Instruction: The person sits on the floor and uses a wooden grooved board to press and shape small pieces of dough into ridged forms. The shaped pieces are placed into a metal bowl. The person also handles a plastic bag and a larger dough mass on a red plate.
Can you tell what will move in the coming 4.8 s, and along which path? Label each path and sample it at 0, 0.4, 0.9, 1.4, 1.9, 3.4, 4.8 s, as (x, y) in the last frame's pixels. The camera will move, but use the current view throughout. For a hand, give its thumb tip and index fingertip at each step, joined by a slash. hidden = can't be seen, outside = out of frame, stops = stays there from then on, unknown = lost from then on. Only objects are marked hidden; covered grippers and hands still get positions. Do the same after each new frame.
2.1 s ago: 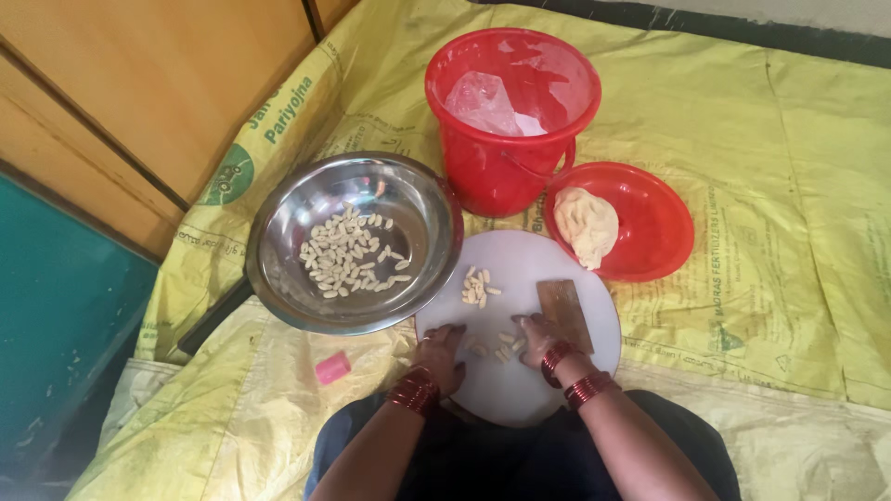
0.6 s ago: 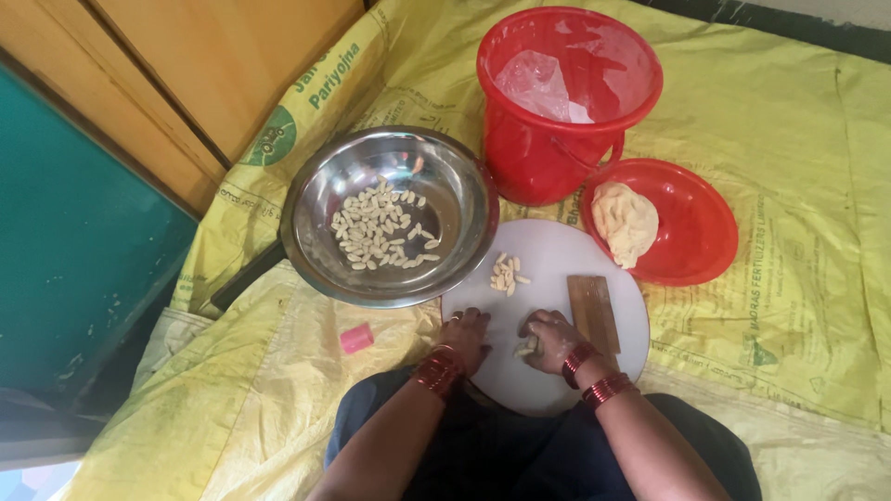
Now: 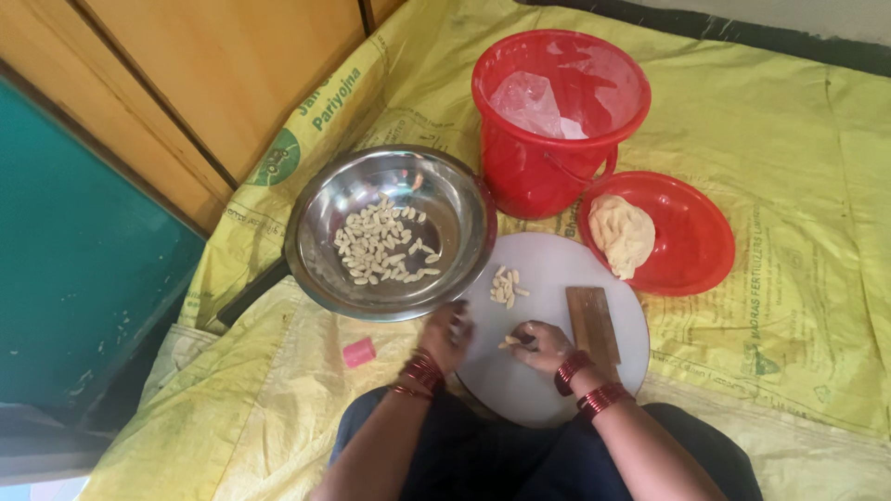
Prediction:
few shaped dough pieces: (511, 341) (499, 331) (454, 330) hidden hidden hidden hidden
left hand: (471, 326)/(466, 303) (488, 342)/(490, 330) (450, 295)/(468, 305) (434, 317)/(426, 289) (413, 320)/(410, 308) (462, 333)/(463, 322) (513, 280)/(517, 273)
right hand: (511, 350)/(513, 339) (503, 336)/(502, 333) (508, 332)/(507, 321) (547, 340)/(549, 328) (532, 369)/(525, 345) (546, 305)/(548, 297) (536, 281)/(525, 274)

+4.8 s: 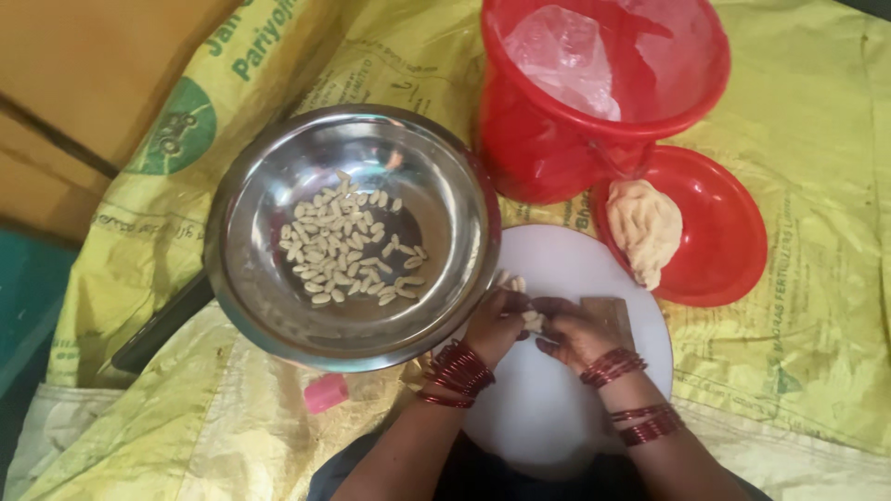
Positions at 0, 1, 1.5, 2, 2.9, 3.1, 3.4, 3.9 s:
pile of shaped dough pieces: (526, 312) (396, 254) (401, 273) stops
left hand: (523, 318)/(526, 305) (388, 252)/(387, 237) (377, 245)/(386, 236) (387, 249)/(395, 243) (339, 249)/(347, 242) (338, 249)/(347, 242) (329, 252)/(342, 243) (332, 254)/(344, 242)
right hand: (551, 318)/(535, 304) (408, 251)/(412, 227) (533, 259)/(538, 245) (495, 306)/(505, 292) (502, 220)/(494, 217) (444, 214)/(441, 201) (413, 188)/(406, 170) (507, 234)/(505, 241)

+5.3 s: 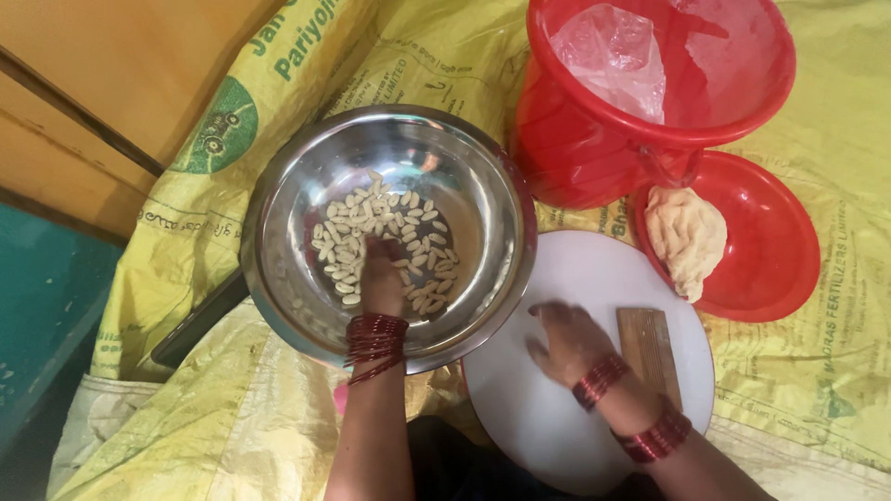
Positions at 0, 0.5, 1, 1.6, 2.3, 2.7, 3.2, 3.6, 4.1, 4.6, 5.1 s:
wooden grooved board: (649, 362) (649, 362) (649, 362) (649, 362) (649, 362) (649, 362) (649, 362) (635, 380) (578, 408) (590, 385) (590, 385)
left hand: (368, 237)/(403, 245) (408, 242)/(424, 257) (391, 249)/(390, 257) (417, 280)/(410, 282) outside/(245, 469) (326, 425)/(295, 372) (354, 377)/(330, 335) (337, 456)/(312, 415) (639, 376)/(636, 332) (581, 333)/(593, 298) (585, 331)/(592, 293)
right hand: (525, 341)/(533, 308) (549, 421)/(521, 324) (548, 426)/(517, 326) (550, 439)/(519, 343) (549, 447)/(531, 367) (550, 436)/(531, 356) (550, 435)/(532, 358) (619, 424)/(634, 379) (590, 393)/(600, 361) (673, 274)/(689, 282) (685, 271)/(695, 278)

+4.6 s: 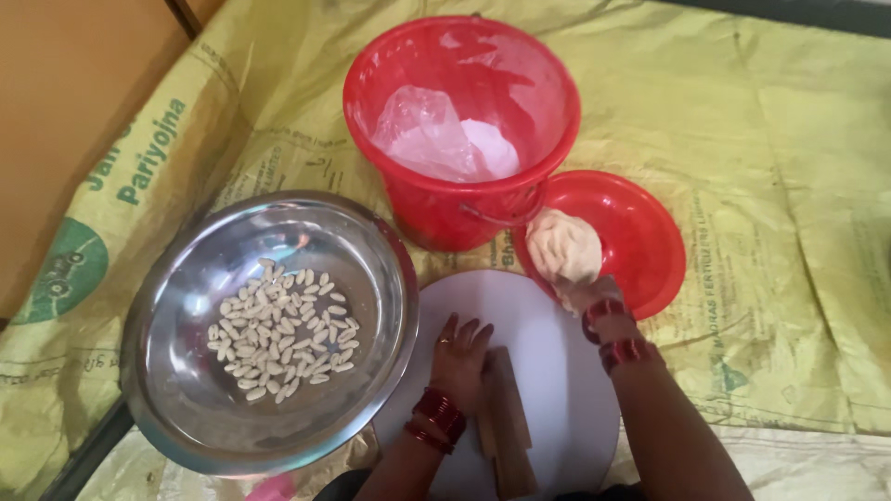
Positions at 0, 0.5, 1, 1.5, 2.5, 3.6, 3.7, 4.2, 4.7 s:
right hand: (559, 285)/(578, 288) (574, 278)/(586, 282) (588, 272)/(607, 276) (570, 276)/(595, 288) (589, 267)/(601, 275) (582, 287)/(585, 290) (587, 291)/(588, 288) (585, 297)/(591, 291) (589, 316)/(591, 286)

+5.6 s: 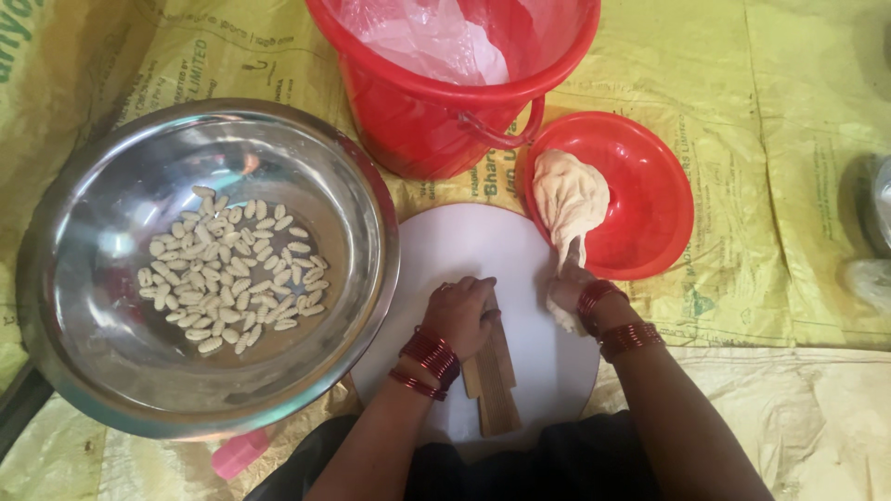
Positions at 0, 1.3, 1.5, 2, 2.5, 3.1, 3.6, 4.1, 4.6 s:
red plate: (608, 195) (608, 195) (608, 195) (588, 175) (576, 171) (578, 175) (576, 183) stops
large dough mass: (571, 196) (547, 190) stops
small dough lump: (565, 309) (454, 290) (456, 294) (446, 303) (448, 307) (459, 308) (466, 339) (529, 428) (538, 500)
left hand: (494, 313)/(493, 283) (446, 256)/(460, 256) (462, 276)/(453, 250) (444, 255)/(445, 271) (457, 264)/(451, 280) (452, 260)/(463, 273) (434, 292)/(474, 284) (440, 436)/(500, 367) (405, 427)/(471, 393)
right hand: (557, 287)/(583, 240) (505, 257)/(515, 215) (581, 260)/(631, 234) (606, 254)/(631, 247) (507, 256)/(510, 220) (518, 245)/(549, 219) (510, 297)/(507, 268) (509, 418)/(502, 389) (557, 418)/(535, 460)

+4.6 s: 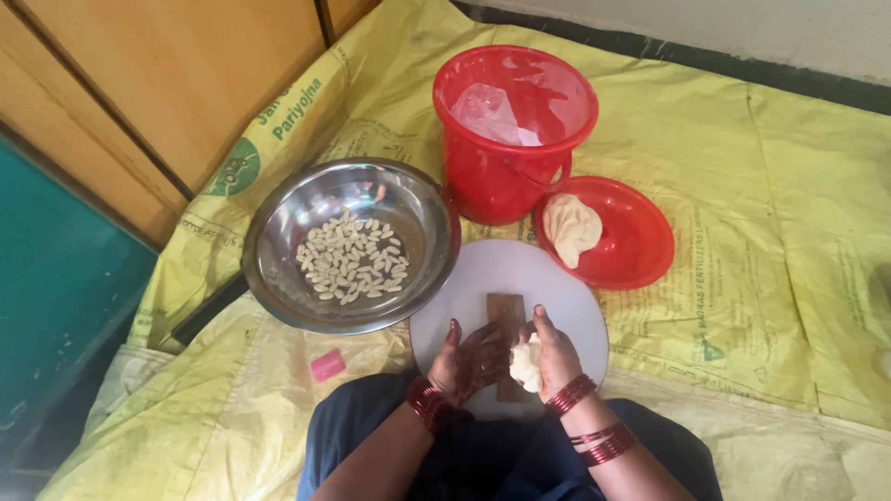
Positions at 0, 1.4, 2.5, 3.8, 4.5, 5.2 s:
small dough lump: (526, 363) (465, 366) (536, 346) (466, 353) (476, 358) (490, 369)
left hand: (450, 318)/(497, 325) (457, 316)/(471, 338) (457, 315)/(482, 317) (452, 318)/(475, 319) (467, 321)/(482, 335) (436, 306)/(458, 305)
right hand: (542, 306)/(527, 338) (510, 329)/(489, 336) (523, 333)/(525, 318) (505, 334)/(484, 317) (509, 326)/(491, 326) (492, 328)/(486, 356)

